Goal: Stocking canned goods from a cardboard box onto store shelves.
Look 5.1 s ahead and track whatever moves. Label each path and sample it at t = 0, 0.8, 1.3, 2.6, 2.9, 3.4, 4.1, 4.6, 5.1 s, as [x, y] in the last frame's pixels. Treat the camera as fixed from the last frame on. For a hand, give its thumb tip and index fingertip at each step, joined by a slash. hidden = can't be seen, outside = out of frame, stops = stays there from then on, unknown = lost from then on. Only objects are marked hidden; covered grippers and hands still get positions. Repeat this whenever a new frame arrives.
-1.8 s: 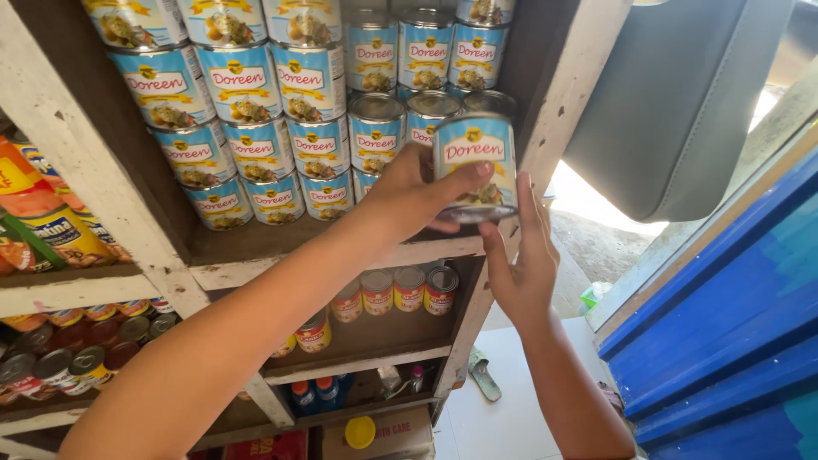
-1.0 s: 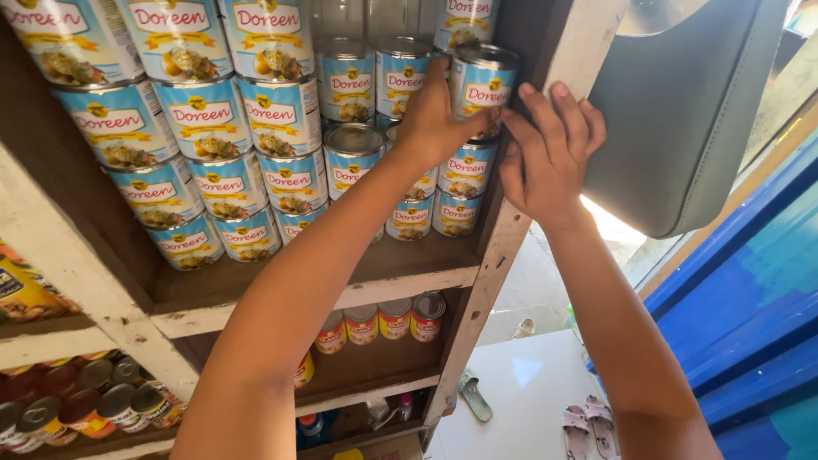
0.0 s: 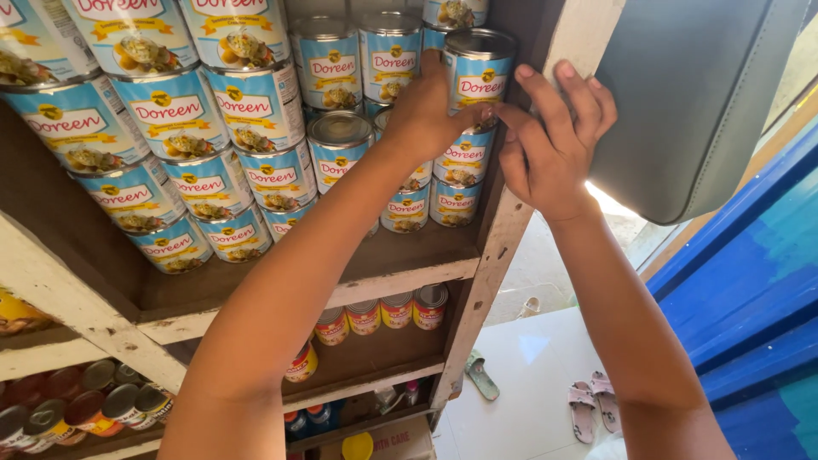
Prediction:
blue and white Doreen can: [478, 74] [441, 92] stops
left hand: [491, 112]/[438, 63] outside outside outside outside outside outside outside outside
right hand: [512, 131]/[501, 109] [367, 431]/[360, 421] outside outside outside outside outside outside outside

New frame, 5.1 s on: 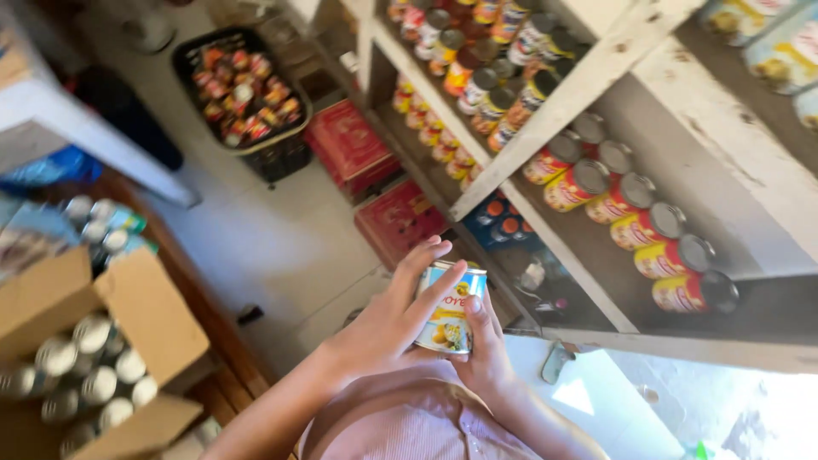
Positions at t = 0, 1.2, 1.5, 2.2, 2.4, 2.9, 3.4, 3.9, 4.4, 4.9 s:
blue and white Doreen can: [449, 309] outside outside hidden hidden hidden hidden hidden hidden outside
left hand: [444, 357]/[462, 264] outside outside unknown
right hand: [478, 300]/[455, 275] outside outside unknown

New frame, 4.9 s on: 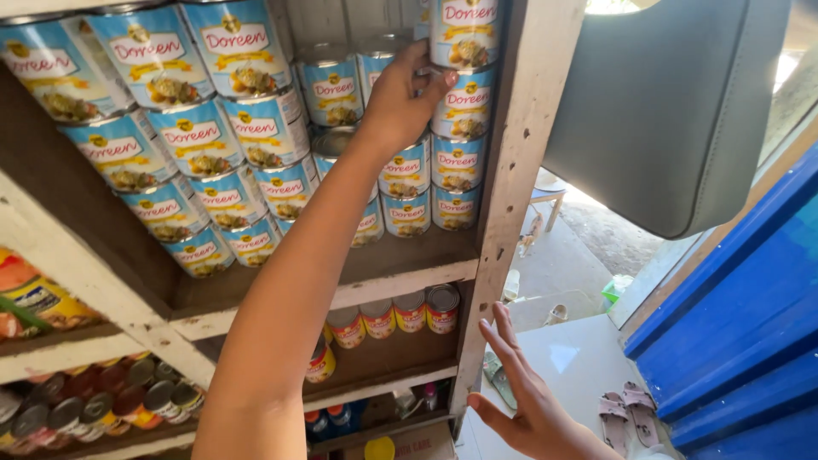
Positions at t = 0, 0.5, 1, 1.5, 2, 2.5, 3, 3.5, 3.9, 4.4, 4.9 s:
blue and white Doreen can: hidden hidden hidden outside outside outside outside outside outside outside [368, 455]
left hand: [455, 77]/[442, 43] [398, 251]/[395, 230] outside outside outside outside outside outside outside outside outside/[314, 441]
right hand: [473, 397]/[484, 324] [478, 438]/[458, 409] outside outside outside outside outside outside outside outside [430, 459]/[401, 410]

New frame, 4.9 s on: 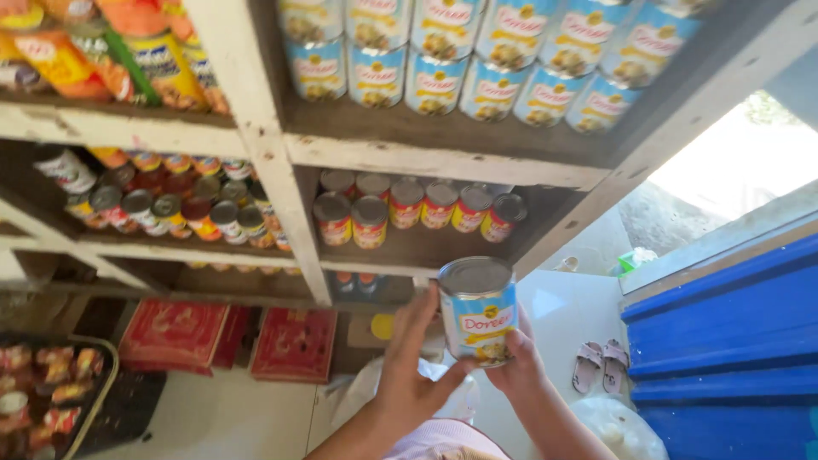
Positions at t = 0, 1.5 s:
blue and white Doreen can: [481, 310] outside
left hand: [462, 350]/[429, 285] outside
right hand: [516, 334]/[481, 288] outside

